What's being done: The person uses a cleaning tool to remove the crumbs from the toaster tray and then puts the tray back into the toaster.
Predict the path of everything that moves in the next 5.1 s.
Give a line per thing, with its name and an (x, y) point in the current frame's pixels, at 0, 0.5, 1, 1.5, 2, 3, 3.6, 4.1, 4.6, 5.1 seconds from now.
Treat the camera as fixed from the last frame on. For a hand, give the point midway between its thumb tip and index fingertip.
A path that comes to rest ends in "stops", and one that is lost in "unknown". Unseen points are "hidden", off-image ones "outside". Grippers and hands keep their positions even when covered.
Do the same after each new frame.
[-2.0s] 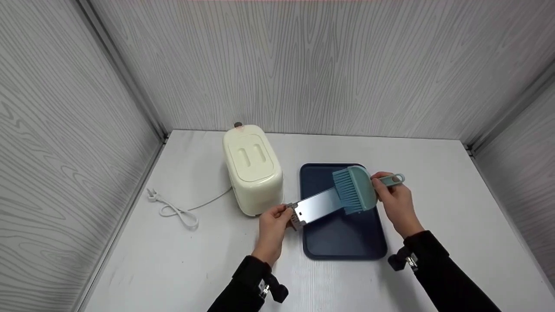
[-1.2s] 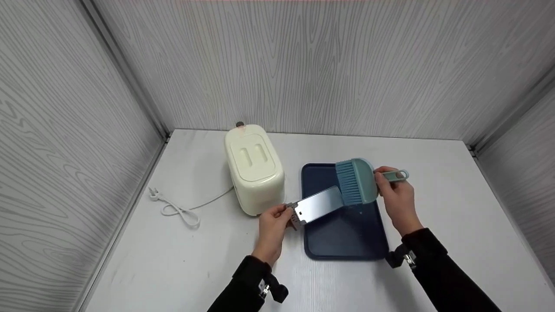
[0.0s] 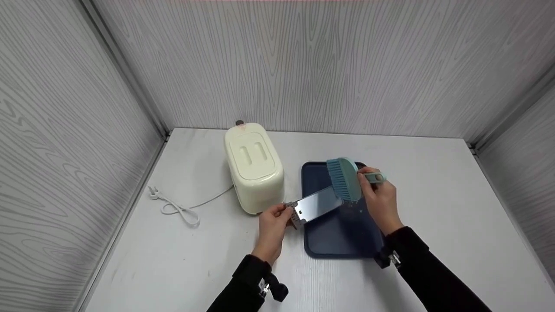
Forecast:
teal hand brush: hidden (355, 184) (359, 187) (368, 189) (382, 186) (427, 201) (423, 204) (421, 204) (418, 211) (417, 211)

